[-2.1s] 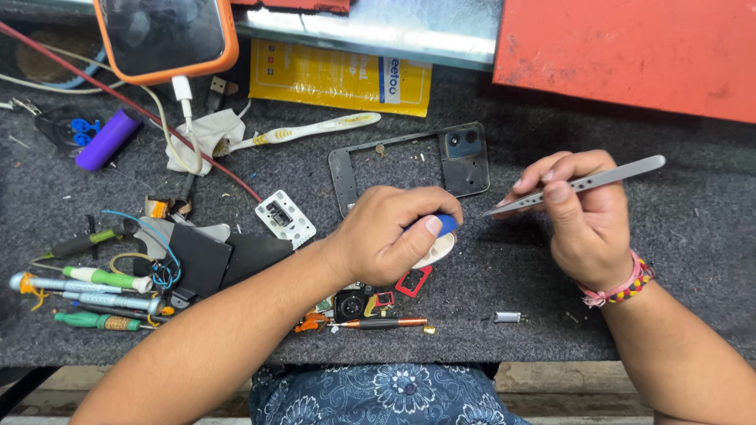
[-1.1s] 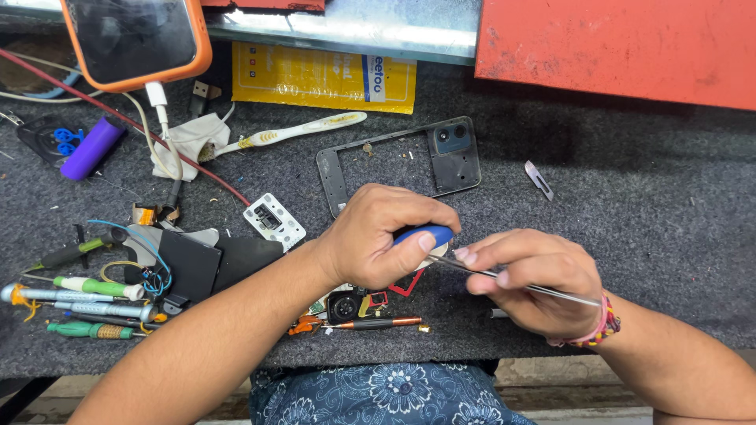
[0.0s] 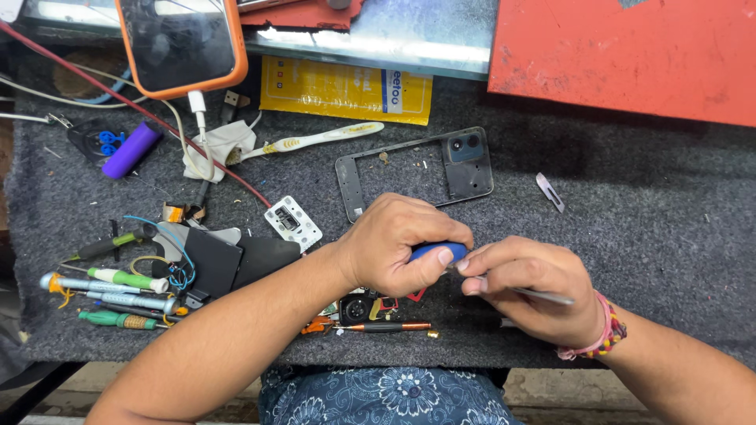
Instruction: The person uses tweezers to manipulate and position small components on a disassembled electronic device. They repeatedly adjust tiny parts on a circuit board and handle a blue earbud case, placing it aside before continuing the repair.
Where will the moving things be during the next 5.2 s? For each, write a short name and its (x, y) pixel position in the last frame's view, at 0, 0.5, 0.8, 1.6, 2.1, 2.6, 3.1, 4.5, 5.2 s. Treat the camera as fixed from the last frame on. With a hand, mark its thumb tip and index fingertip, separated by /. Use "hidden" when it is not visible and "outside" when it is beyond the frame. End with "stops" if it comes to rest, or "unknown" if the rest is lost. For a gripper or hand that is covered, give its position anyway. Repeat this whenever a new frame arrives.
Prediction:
metal tweezers: (515, 289) (527, 314) (554, 295) (563, 181) (556, 167) stops
blue earbud case: (439, 254) (439, 250) (439, 248) (419, 201) (421, 205) (432, 224) (445, 230) (445, 197) (465, 232)
scalpel blade: (550, 191) (550, 191) (550, 191) hidden hidden (531, 193) (529, 197) (510, 187) (505, 193)
left hand: (450, 259)/(463, 249) (449, 252)/(461, 242) (450, 251)/(460, 240) (428, 186)/(438, 175) (412, 179)/(444, 174) (409, 176)/(455, 193) (455, 215)/(464, 205) (456, 221)/(446, 177) (460, 235)/(465, 202)
right hand: (476, 290)/(478, 283) (472, 296)/(471, 294) (494, 282)/(506, 274) (528, 178)/(535, 157) (538, 181)/(554, 173) (535, 213)/(541, 179) (532, 210)/(528, 195) (514, 205)/(522, 188) (483, 259)/(468, 220)

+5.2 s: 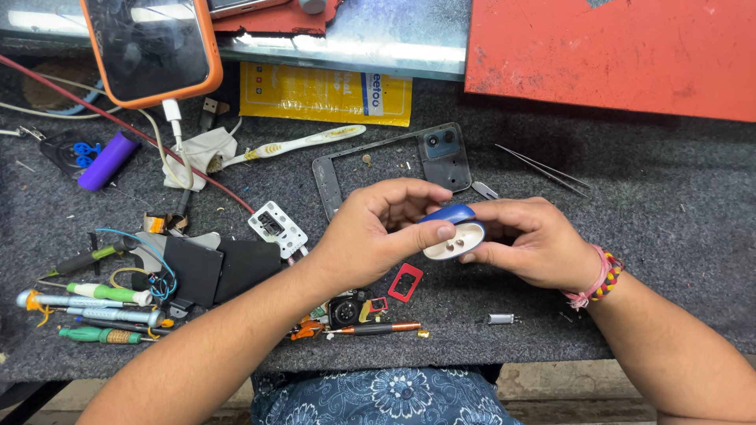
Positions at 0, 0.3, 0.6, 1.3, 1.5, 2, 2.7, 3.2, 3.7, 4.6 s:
metal tweezers: (543, 169) (543, 169) (543, 169) (528, 162) (567, 176) (549, 199) (531, 201) (539, 169) (543, 216) (457, 247)
blue earbud case: (451, 230) (451, 230) (368, 134) (288, 123) stops
black phone frame: (392, 169) (392, 169) (392, 169) (412, 179) (425, 189) (422, 183) (457, 159) (500, 113) (508, 108) (508, 108)
small flex circuit board: (359, 253) (359, 253) (359, 253) (359, 253) (361, 254) (365, 255) (393, 242) (416, 230) (400, 233) (401, 236)
left hand: (445, 234)/(449, 201) (455, 254)/(460, 210) (364, 147)/(366, 112) (405, 232)/(412, 162) (426, 236)/(440, 170) (350, 258)/(370, 239) (381, 284)/(374, 282) (413, 245)/(427, 235) (394, 236)/(406, 213) (400, 234)/(400, 220)
right hand: (469, 257)/(453, 219) (467, 252)/(459, 215) (488, 204)/(494, 179) (541, 180)/(553, 167) (565, 172)/(587, 159) (523, 173)/(529, 163) (504, 176)/(526, 155) (516, 139)/(538, 124) (515, 204)/(518, 194) (455, 257)/(464, 247)

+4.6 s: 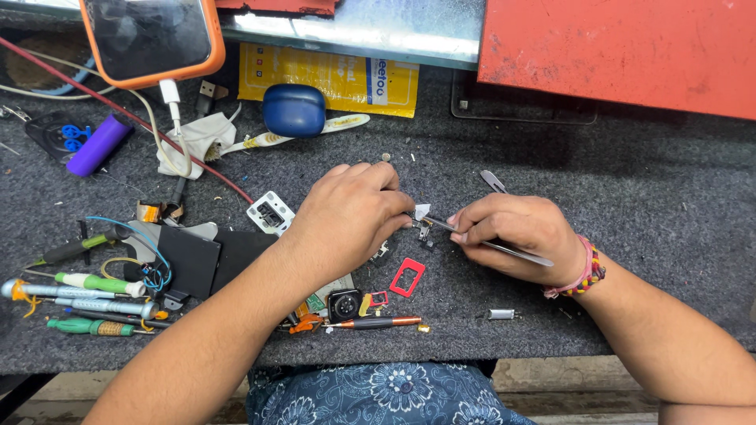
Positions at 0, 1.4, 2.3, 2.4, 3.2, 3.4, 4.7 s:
metal tweezers: (490, 242) (492, 232) (536, 209) (532, 220) (503, 236) (500, 236) (506, 228)
small flex circuit board: (421, 229) (424, 220) (432, 210) (434, 210) (428, 213) (427, 211) (417, 216)
small white film scrap: (422, 211) (424, 200) (465, 182) (453, 197) hidden hidden hidden
left hand: (407, 227)/(407, 212) (406, 224)/(408, 209) (412, 224)/(414, 198) (421, 224)/(423, 189) (418, 232)/(397, 228) (419, 230)/(420, 195) (392, 217)/(423, 203)
right hand: (462, 250)/(472, 240) (456, 228)/(468, 223) (500, 196)/(508, 189) (490, 209)/(498, 204) (470, 237)/(483, 233) (462, 235)/(478, 233) (469, 235)/(468, 223)

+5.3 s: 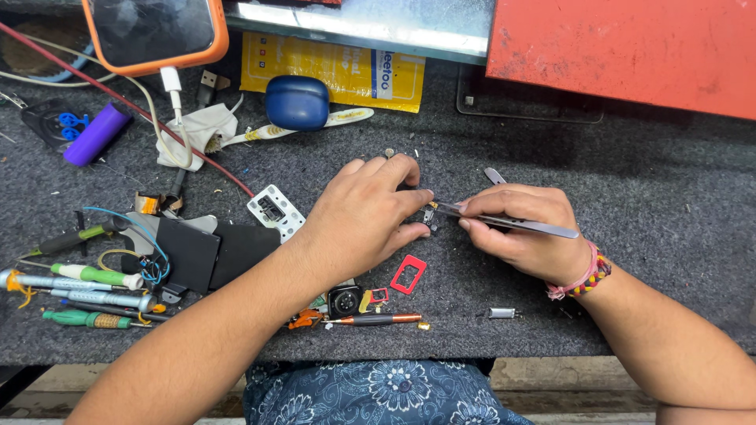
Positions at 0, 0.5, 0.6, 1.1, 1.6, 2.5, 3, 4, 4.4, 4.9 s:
metal tweezers: (508, 222) (500, 223) (499, 224) (502, 227) (506, 211) (505, 204) (542, 168) (549, 140) stops
scalpel blade: (496, 178) (496, 178) (496, 178) (496, 178) (496, 178) (496, 178) (496, 178) (496, 178) (503, 200) (497, 211)
small flex circuit board: (429, 213) (428, 214) (428, 214) (429, 214) (429, 214) (427, 215) (429, 215) (430, 215) (429, 214) (443, 207)
right hand: (466, 226)/(467, 213) (461, 225)/(462, 210) (460, 226)/(463, 211) (464, 227)/(465, 211) (475, 214)/(493, 204) (473, 210)/(491, 199) (518, 209)/(514, 167) (508, 197)/(505, 169) (504, 209)/(507, 197) (509, 211)/(514, 199)

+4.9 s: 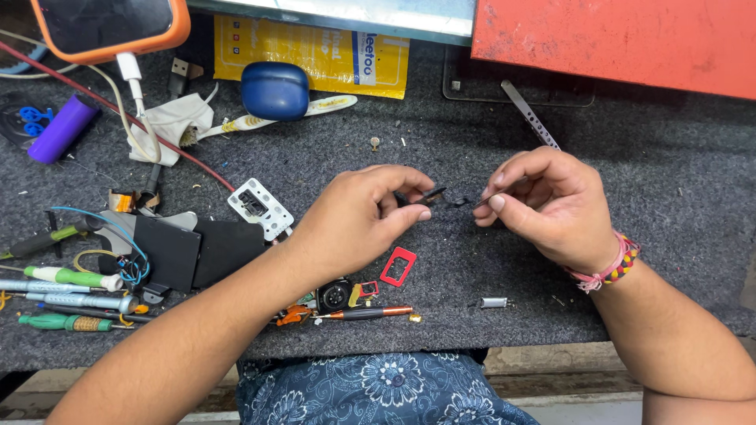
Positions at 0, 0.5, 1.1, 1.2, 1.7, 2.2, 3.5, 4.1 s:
scalpel blade: (484, 201) (496, 193) (490, 212) (485, 216) (451, 199) (442, 188) (429, 191) (426, 191)
small flex circuit board: (430, 197) (416, 210) (456, 201) (458, 198) (413, 187) stops
left hand: (421, 219)/(426, 191) (435, 230)/(443, 211) (438, 235)/(452, 173) (437, 227)/(450, 167) (409, 217)/(396, 198) (409, 207)/(410, 168) (409, 209)/(413, 162) (408, 206)/(412, 161)
right hand: (498, 200)/(503, 187) (503, 197)/(516, 187) (496, 223)/(517, 219) (490, 229)/(508, 226) (465, 209)/(460, 196) (456, 193)/(449, 179) (452, 192)/(444, 182) (452, 195)/(441, 185)

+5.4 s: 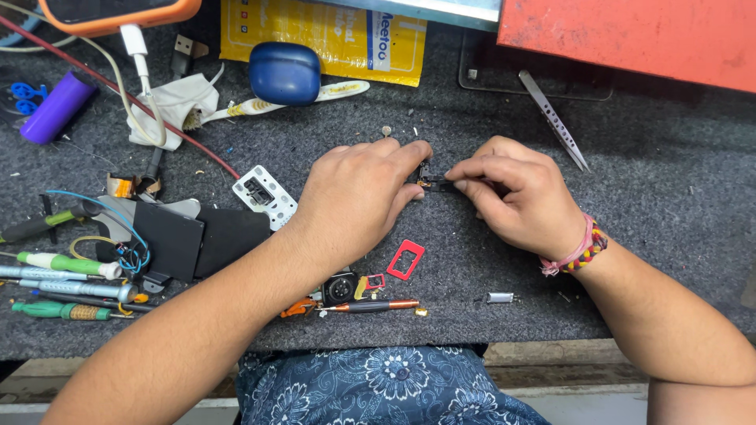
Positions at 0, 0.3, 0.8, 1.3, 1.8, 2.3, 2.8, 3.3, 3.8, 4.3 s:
scalpel blade: (441, 182) (440, 179) (446, 203) (452, 185) (442, 181) (434, 178) (430, 180) (435, 193) (432, 192) (429, 190)
left hand: (420, 195)/(424, 152) (421, 194)/(421, 151) (424, 203)/(398, 177) (421, 212)/(415, 172) (424, 211)/(414, 182) stops
right hand: (464, 183)/(454, 175) (462, 190)/(456, 176) (453, 212)/(458, 202) (464, 197)/(460, 184) (455, 194)/(450, 180) (447, 194)/(441, 180) (446, 192)/(441, 181) (446, 205)/(446, 193) (442, 215)/(440, 198) (440, 216)/(431, 199)

